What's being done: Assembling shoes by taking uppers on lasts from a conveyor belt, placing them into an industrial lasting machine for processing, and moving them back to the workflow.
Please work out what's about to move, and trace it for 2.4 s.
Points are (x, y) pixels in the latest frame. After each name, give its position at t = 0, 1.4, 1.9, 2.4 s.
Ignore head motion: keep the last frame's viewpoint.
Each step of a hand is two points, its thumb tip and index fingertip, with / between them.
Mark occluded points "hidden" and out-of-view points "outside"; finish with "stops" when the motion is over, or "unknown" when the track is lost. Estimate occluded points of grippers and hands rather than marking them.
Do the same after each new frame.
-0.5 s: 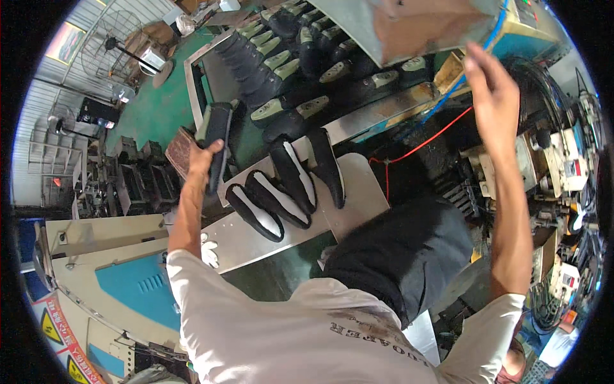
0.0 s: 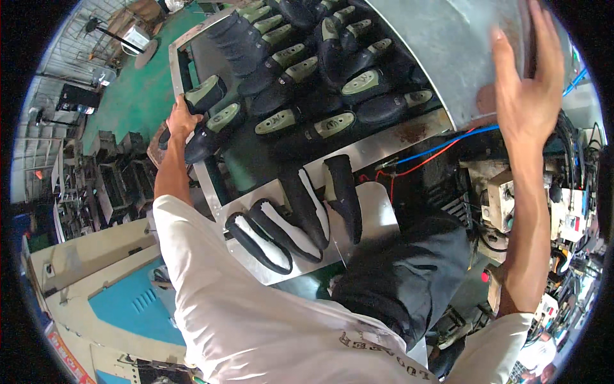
black shoe upper on green last: (214, 131) (207, 85) hidden hidden
black shoe upper on green last: (197, 102) (187, 79) hidden hidden
left hand: (201, 116)/(183, 96) (204, 101)/(204, 75) (265, 108)/(277, 88) (424, 282)/(431, 276)

